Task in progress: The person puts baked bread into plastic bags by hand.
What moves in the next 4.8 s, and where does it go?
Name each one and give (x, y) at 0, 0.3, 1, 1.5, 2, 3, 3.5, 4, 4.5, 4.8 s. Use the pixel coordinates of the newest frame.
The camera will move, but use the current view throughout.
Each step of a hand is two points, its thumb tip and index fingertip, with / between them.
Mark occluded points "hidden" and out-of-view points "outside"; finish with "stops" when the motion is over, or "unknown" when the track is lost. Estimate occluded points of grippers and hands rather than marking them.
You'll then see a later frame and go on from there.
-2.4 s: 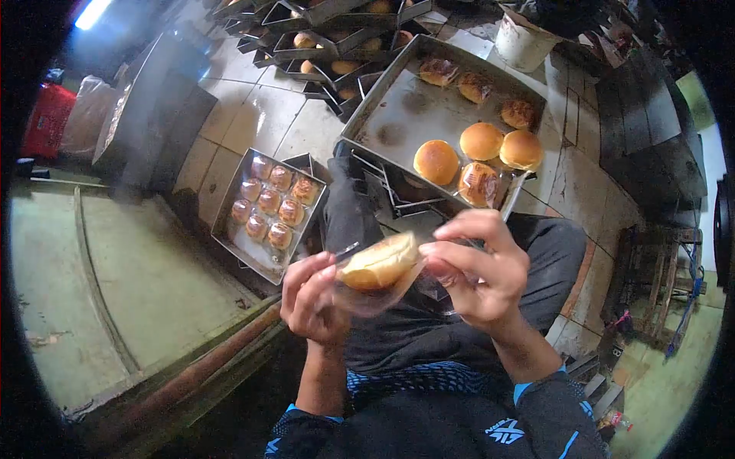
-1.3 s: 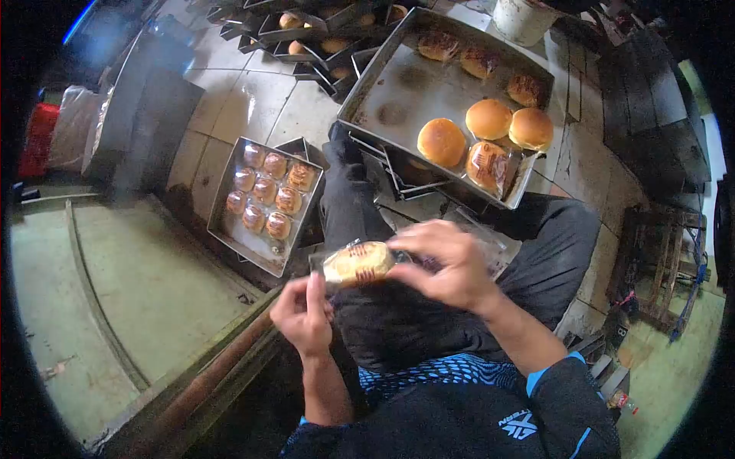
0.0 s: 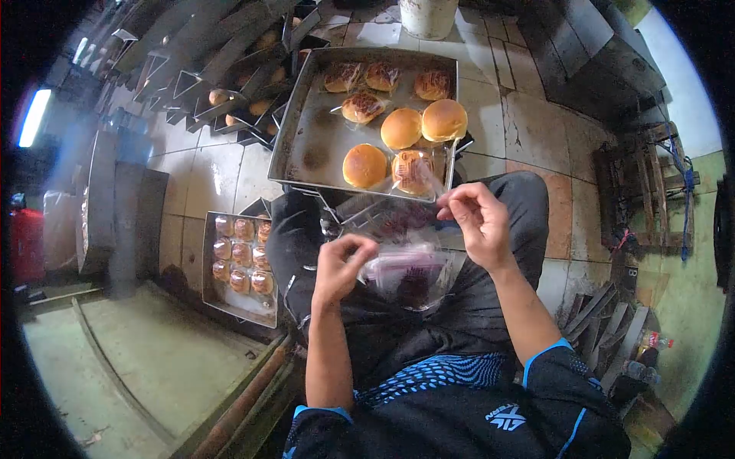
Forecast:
round golden bun: (402, 129) (402, 129) (402, 129) (402, 129) (402, 129) (452, 204) (361, 228) (290, 248) (263, 223) (279, 224)
round golden bun: (443, 120) (443, 120) (443, 120) (443, 120) (449, 149) (443, 157) stops
clear printed plastic bag: (393, 218) (373, 220) (364, 218) (361, 226) (390, 232) (380, 199) (344, 221) (298, 245) (270, 226) (285, 227)
left hand: (374, 249)/(369, 232) (326, 221)/(330, 218) (320, 224)/(325, 218) (294, 219)/(299, 220) (318, 210)/(328, 206) (339, 198)/(343, 200) (255, 242)/(281, 207) (229, 303)/(217, 234) (220, 237)/(242, 199) (244, 230)/(260, 208)
right hand: (448, 203)/(449, 203) (426, 213)/(446, 194) (381, 181)/(372, 172) (394, 110)/(399, 109) (443, 119)/(442, 128) (487, 202)/(468, 183) (368, 269)/(352, 224) (315, 305)/(267, 284) (318, 297)/(299, 279) (304, 307)/(308, 298)

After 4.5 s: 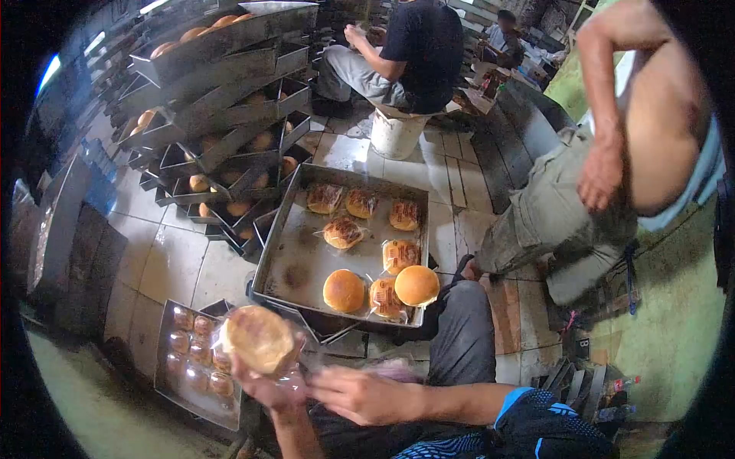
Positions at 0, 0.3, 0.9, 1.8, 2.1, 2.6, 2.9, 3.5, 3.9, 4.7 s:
round golden bun: (258, 339) (275, 342) (323, 381) (288, 364) (305, 405) (328, 316) (305, 239) stops
clear printed plastic bag: (262, 341) (278, 345) (320, 379) (290, 364) (308, 405) (329, 318) (305, 241) stops
clear printed plastic bag: hidden hidden hidden hidden hidden hidden hidden (400, 345) (365, 327) (361, 338)
left hand: (233, 353)/(252, 318) (251, 348)/(261, 325) (289, 395)/(282, 372) (248, 379)/(256, 381) (276, 428)/(282, 430) (268, 370)/(264, 362) (377, 376)/(372, 360) (392, 369)/(376, 342) (332, 334)/(332, 333) (338, 345)/(336, 334)
right hand: (331, 412)/(312, 397) (330, 422)/(332, 414) (338, 358)/(335, 350) (301, 330)/(316, 346) (341, 371)/(354, 380) (330, 297)/(334, 289) (352, 289)/(354, 293) (426, 331)/(422, 324) (414, 316)/(411, 317) (400, 328)/(392, 327)

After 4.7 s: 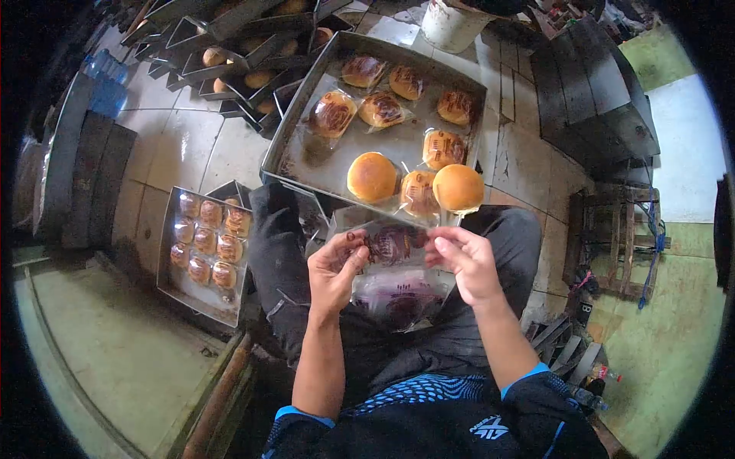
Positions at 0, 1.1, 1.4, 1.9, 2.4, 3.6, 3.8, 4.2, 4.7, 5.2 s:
round golden bun: (458, 188) (417, 262) (384, 287) (355, 259) (300, 252) (375, 310) (369, 318) (310, 297) (315, 299) (304, 303)
clear printed plastic bag: (388, 243) (372, 250) (316, 223) (324, 227) (290, 240) (361, 296) (363, 309) (312, 292) (316, 295) (302, 302)
left hand: (358, 247)/(358, 233) (334, 247)/(334, 234) (366, 346)/(370, 237) (329, 315)/(368, 238) (273, 296)/(314, 243) (335, 327)/(348, 287) (334, 348)/(334, 334) (270, 330)/(262, 321) (276, 341)/(283, 341) (251, 319)/(260, 314)
right hand: (439, 240)/(428, 235) (451, 281)/(436, 245) (432, 351)/(423, 340) (430, 380)/(432, 363) outside (429, 324)/(431, 313) (417, 321)/(414, 313) (337, 296)/(337, 288) (349, 290)/(366, 308) (320, 331)/(299, 295)

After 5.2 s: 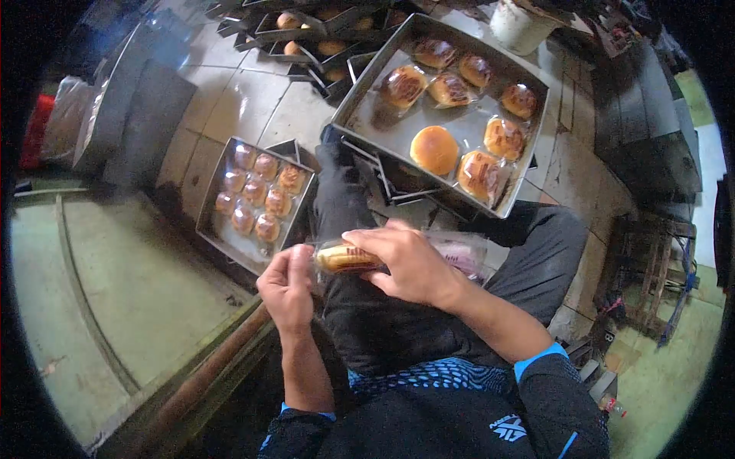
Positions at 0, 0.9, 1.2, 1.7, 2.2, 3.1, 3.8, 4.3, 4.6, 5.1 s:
round golden bun: (349, 256) (382, 119) stops
round golden bun: (434, 150) (434, 150) (434, 150) (434, 150) (434, 150) (430, 151) (401, 248) (397, 230) (409, 230) (428, 256)
clear printed plastic bag: (347, 256) (382, 120) stops
clear printed plastic bag: hidden (461, 240) (441, 221) (413, 204) (411, 203) (364, 213) (368, 212) (408, 245) (418, 244) (434, 257)
left hand: (298, 250)/(308, 248) (441, 250)/(438, 234) (397, 203)/(400, 196) (384, 210)/(398, 197) (413, 225)/(402, 199) (302, 203)/(312, 206) (345, 249)/(367, 184) (382, 258)/(402, 204) (379, 235)/(392, 196) (378, 263)/(411, 233)
right hand: (366, 274)/(354, 231) (491, 226)/(490, 219) (501, 215)/(497, 205) (471, 239)/(471, 241) (471, 215)/(468, 203) (416, 147)/(431, 137) (430, 307)/(412, 277) (439, 325)/(429, 281) (426, 338)/(423, 330) (455, 295)/(464, 279)

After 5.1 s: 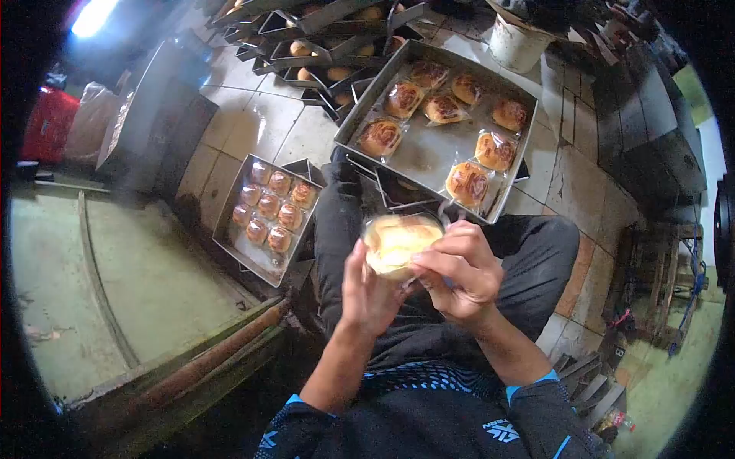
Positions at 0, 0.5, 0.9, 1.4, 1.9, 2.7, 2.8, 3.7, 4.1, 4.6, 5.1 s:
bun in printed clear wrapper: (443, 109) (443, 109) (443, 109) (443, 109) (443, 109) (326, 105) (272, 131) (251, 203) stops
round golden bun: (403, 99) (403, 99) (403, 99) (403, 99) (403, 99) (269, 102) (225, 144) (229, 190) stops
round golden bun: (380, 138) (380, 138) (380, 138) (380, 138) (380, 138) (249, 166) (221, 206) (230, 219) stops
round golden bun: (402, 244) (340, 218) (344, 201) (340, 267) (418, 152) (315, 165) (271, 186) (258, 232) stops
square metal baking tray: (440, 127) (440, 127) (440, 127) (440, 127) (440, 127) (329, 143) (285, 159) (258, 209) stops
clear printed plastic bag: (402, 100) (402, 100) (402, 100) (402, 100) (402, 100) (269, 103) (226, 145) (229, 190) stops
clear printed plastic bag: (380, 139) (380, 139) (380, 139) (380, 139) (380, 139) (249, 167) (222, 207) (230, 219) stops
clear printed plastic bag: (402, 241) (344, 218) (345, 200) (343, 268) (417, 154) (314, 167) (271, 188) (258, 232) stops
left hand: (356, 247)/(390, 226) (317, 243)/(313, 236) (321, 205)/(321, 209) (302, 287)/(309, 294) (328, 237)/(329, 236) (343, 254)/(334, 244) (290, 266)/(305, 264) (273, 250)/(267, 250) (421, 261)/(424, 247) (425, 276)/(427, 260) (428, 269)/(424, 252)
right hand: (417, 269)/(422, 254) (390, 221)/(390, 214) (347, 179)/(364, 191) (400, 250)/(406, 254) (433, 160)/(450, 155) (397, 278)/(401, 247) (366, 282)/(381, 225) (466, 242)/(464, 243) (464, 275)/(466, 266) (456, 286)/(459, 275) (459, 261)/(462, 252)

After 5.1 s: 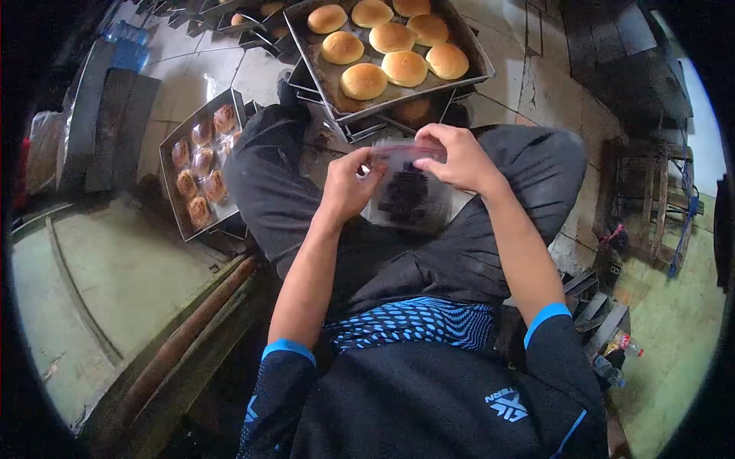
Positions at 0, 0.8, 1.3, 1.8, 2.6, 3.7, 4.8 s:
round golden bun: (447, 61) (447, 61) (447, 61) (447, 61) (447, 61) (465, 59) (280, 159)
stack of clear plastic bags: (409, 186) (417, 158) (392, 154) (410, 198) (408, 185) (409, 168) (409, 168)
clear printed plastic bag: hidden hidden hidden hidden (412, 132) (330, 98) (251, 135)
left hand: (387, 174)/(379, 157) (407, 150)/(362, 104) (366, 143)/(376, 143) (377, 180)/(382, 162) (398, 161)/(386, 143) (278, 105)/(287, 104) (174, 244)/(206, 81)
right hand: (421, 158)/(423, 148) (429, 126)/(430, 123) (422, 146)/(424, 146) (444, 206)/(454, 198) (462, 103)/(459, 97) (485, 46)/(484, 51) (346, 227)/(269, 196)

